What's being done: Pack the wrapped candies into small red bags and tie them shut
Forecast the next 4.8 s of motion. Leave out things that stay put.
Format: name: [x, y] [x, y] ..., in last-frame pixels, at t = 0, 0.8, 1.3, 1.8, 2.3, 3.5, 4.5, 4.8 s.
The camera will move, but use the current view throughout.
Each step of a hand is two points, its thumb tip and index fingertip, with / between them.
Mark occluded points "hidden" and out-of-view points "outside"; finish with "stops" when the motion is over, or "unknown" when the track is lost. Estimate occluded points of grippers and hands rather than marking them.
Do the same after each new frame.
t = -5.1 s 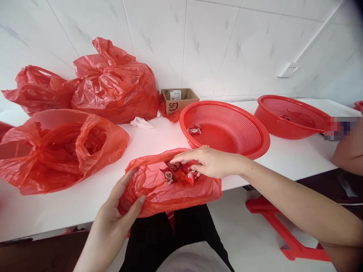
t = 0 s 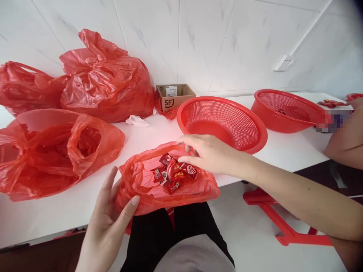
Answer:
small red plastic bag: [166, 181] [148, 189] [134, 181] [115, 185] [147, 196] [142, 188] [140, 187] [158, 194]
right hand: [182, 158]/[180, 148] [213, 151]/[202, 148] [235, 69]/[238, 50] [189, 49]/[186, 34] [133, 77]/[122, 62] [152, 128]/[138, 123] [153, 119]/[159, 132] [139, 133]/[144, 143]

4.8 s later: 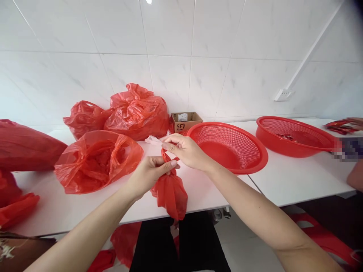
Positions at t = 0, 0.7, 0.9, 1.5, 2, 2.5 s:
small red plastic bag: [170, 190] [165, 179] [169, 185] [166, 188] [170, 186] [165, 194]
left hand: [179, 162]/[175, 173] [169, 171]/[169, 169] [170, 172]/[169, 171] [173, 167]/[169, 167] [167, 170]/[163, 169] [162, 170]/[164, 165]
right hand: [162, 147]/[164, 154] [174, 169]/[174, 162] [172, 172]/[169, 163] [167, 173]/[164, 179] [169, 176]/[170, 173] [167, 169]/[164, 169]

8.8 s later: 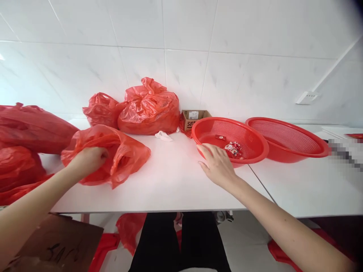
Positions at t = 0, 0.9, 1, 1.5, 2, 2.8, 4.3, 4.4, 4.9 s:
small red plastic bag: hidden [130, 193] [168, 199] [191, 179] [201, 179] [184, 192] [185, 187] [189, 188] [192, 199]
right hand: [201, 160]/[197, 147] [150, 165]/[144, 167] [181, 162]/[166, 168] [235, 162]/[236, 156] [224, 175]/[224, 169] [215, 203]/[206, 190] [204, 195]/[196, 171] [206, 201]/[193, 173] [230, 154]/[228, 155]

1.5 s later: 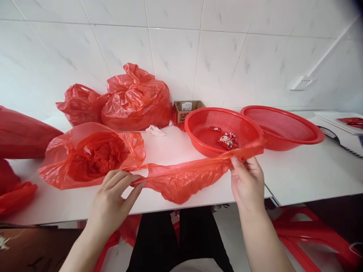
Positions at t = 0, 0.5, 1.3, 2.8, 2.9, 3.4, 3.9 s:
small red plastic bag: [184, 180] [196, 178] [178, 193] [180, 186] [184, 186] [187, 199] [181, 204]
red plastic colander basket: [224, 133] [224, 133] [224, 133] [224, 133] [224, 133] [223, 134] [222, 142]
pile of red and white wrapped candies: [229, 141] [229, 141] [229, 141] [229, 141] [229, 141] [229, 141] [231, 156]
left hand: [143, 185]/[144, 181] [165, 184]/[167, 184] [130, 193]/[129, 174] [160, 199]/[160, 195] [162, 204]/[166, 189] [144, 188]/[153, 174] [136, 194]/[143, 179]
right hand: [232, 157]/[233, 150] [220, 172]/[221, 166] [212, 201]/[202, 187] [201, 192]/[192, 167] [203, 198]/[188, 169] [227, 148]/[225, 148] [224, 158]/[225, 144]

